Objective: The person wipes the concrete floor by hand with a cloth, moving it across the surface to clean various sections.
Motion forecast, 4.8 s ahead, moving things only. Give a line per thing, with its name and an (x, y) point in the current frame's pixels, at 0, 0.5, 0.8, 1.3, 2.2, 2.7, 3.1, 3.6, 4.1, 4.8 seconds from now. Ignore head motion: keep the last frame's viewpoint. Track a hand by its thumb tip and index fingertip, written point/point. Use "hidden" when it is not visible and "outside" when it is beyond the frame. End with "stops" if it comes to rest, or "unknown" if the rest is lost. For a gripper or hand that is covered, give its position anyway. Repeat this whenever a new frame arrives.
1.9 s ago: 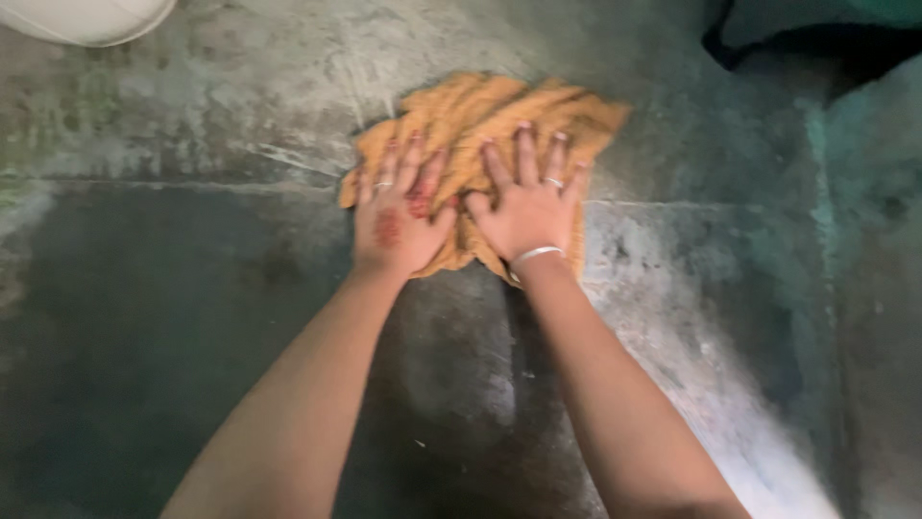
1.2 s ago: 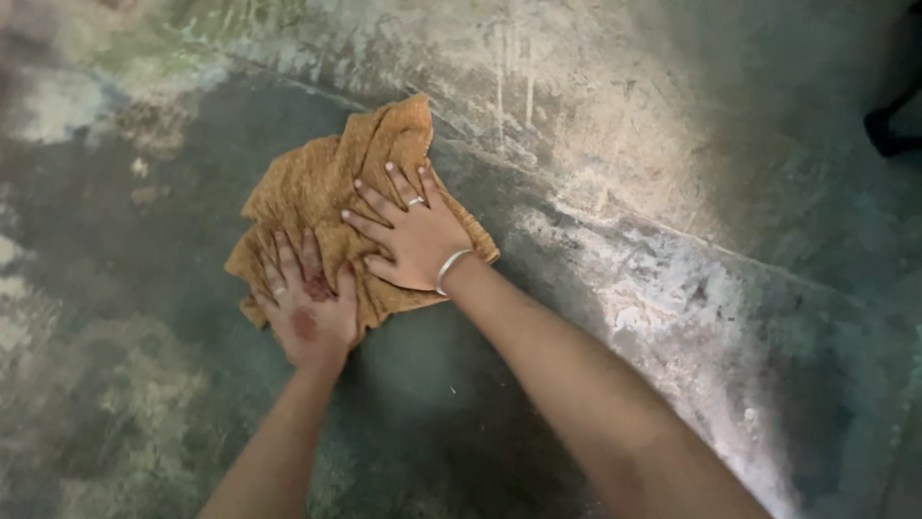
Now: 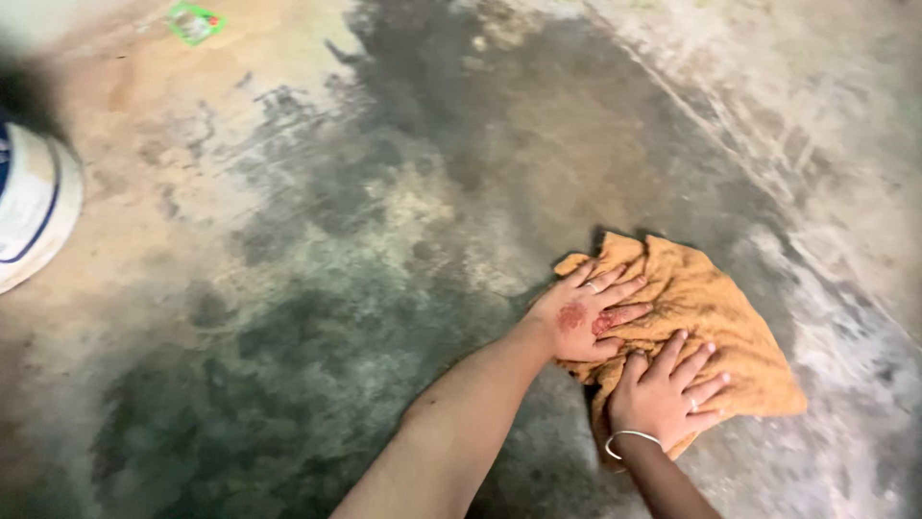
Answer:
orange cloth: (674, 339) (520, 232) (352, 197) (198, 285) (579, 296) (689, 367) (492, 305) (339, 259) (516, 185) (791, 364)
left hand: (616, 350)/(649, 306) (472, 246)/(497, 200) (314, 221)/(319, 168) (182, 319)/(138, 278) (569, 331)/(544, 273) (644, 391)/(659, 331) (444, 326)/(462, 269) (311, 290)/(291, 242) (495, 214)/(473, 169) (763, 390)/(775, 332)
right hand: (638, 355)/(682, 331) (482, 253)/(521, 223) (318, 234)/(346, 194) (189, 335)/(179, 291) (597, 337)/(600, 290) (652, 401)/(686, 364) (455, 350)/(480, 303) (341, 295)/(334, 252) (530, 207)/(531, 165) (785, 400)/(818, 356)

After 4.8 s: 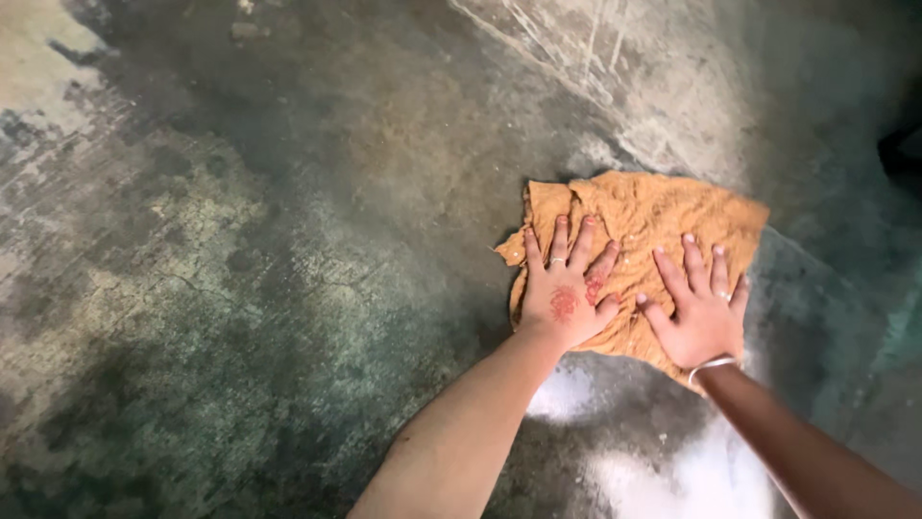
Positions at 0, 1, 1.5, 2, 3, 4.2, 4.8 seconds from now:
orange cloth: (635, 267) (148, 364) (150, 178) (342, 107) (377, 196) (167, 323) (469, 221)
left hand: (615, 300)/(615, 241) (117, 406)/(108, 347) (158, 214)/(106, 175) (347, 147)/(306, 97) (343, 229)/(344, 171) (187, 358)/(127, 316) (467, 256)/(440, 203)
right hand: (639, 302)/(658, 251) (132, 435)/(142, 362) (162, 194)/(150, 157) (363, 131)/(354, 80) (354, 230)/(379, 183) (186, 352)/(177, 298) (498, 249)/(496, 201)

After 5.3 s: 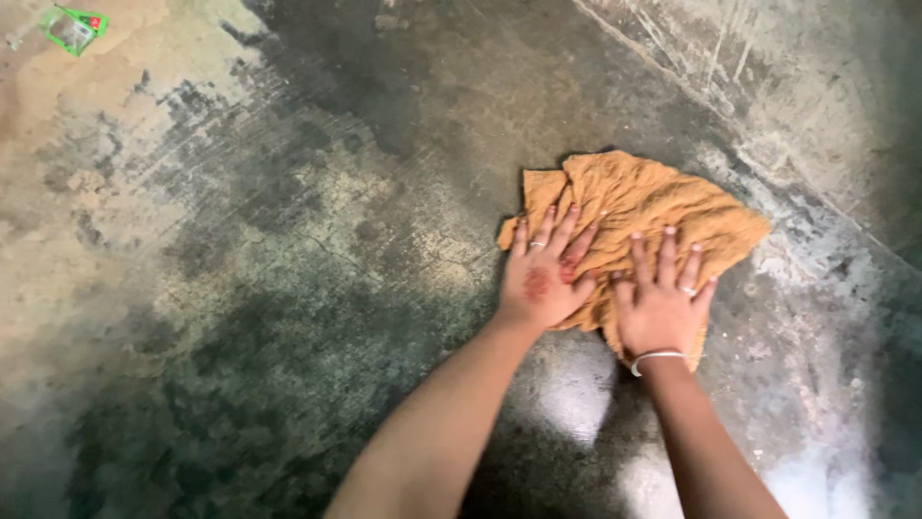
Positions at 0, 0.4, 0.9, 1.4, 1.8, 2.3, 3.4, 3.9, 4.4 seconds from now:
orange cloth: (631, 245) (469, 257) (272, 323) (317, 321) (502, 296) (620, 191) (750, 396) (813, 283) (601, 341)
left hand: (592, 278)/(594, 220) (431, 291)/(432, 238) (249, 355)/(226, 300) (304, 355)/(272, 305) (482, 336)/(467, 273) (606, 227)/(593, 170) (729, 432)/(739, 368) (770, 309)/(787, 262) (547, 351)/(594, 313)
right hand: (617, 277)/(636, 234) (451, 297)/(464, 247) (259, 374)/(257, 318) (330, 363)/(335, 307) (513, 337)/(528, 283) (632, 218)/(645, 176) (763, 440)/(796, 396) (811, 308)/(843, 273) (552, 395)/(593, 358)

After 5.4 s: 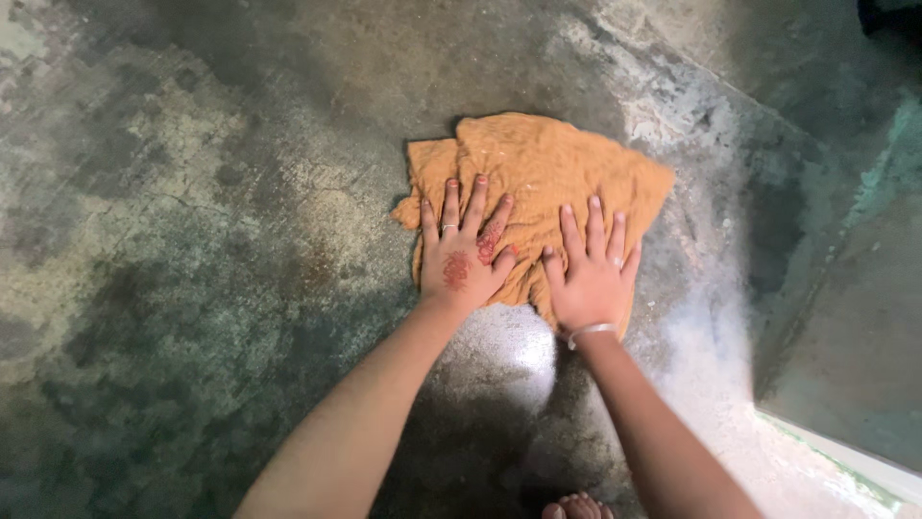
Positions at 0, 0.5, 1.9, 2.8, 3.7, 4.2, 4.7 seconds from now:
orange cloth: (530, 213) (421, 250) (557, 205) (260, 265) (425, 90) (554, 173) (522, 191)
left hand: (513, 253)/(510, 195) (386, 282)/(405, 225) (530, 239)/(530, 175) (252, 297)/(196, 260) (424, 138)/(389, 94) (527, 201)/(538, 144) (474, 207)/(501, 156)
right hand: (549, 252)/(568, 209) (394, 316)/(417, 264) (560, 234)/(584, 193) (278, 311)/(261, 263) (449, 117)/(442, 65) (553, 201)/(582, 161) (490, 218)/(525, 185)

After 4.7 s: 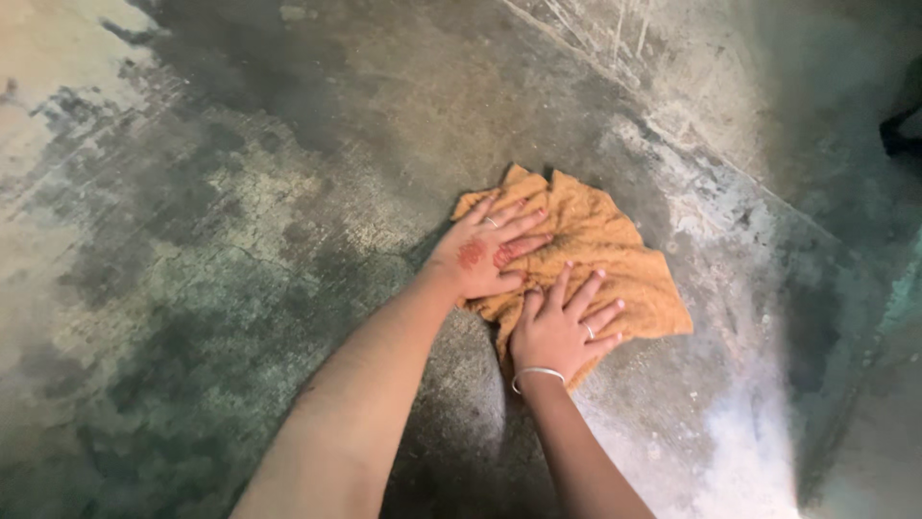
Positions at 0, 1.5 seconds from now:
orange cloth: (569, 271) (368, 263)
left hand: (521, 282)/(551, 236) (373, 285)/(344, 260)
right hand: (535, 294)/(570, 264) (403, 290)/(384, 254)

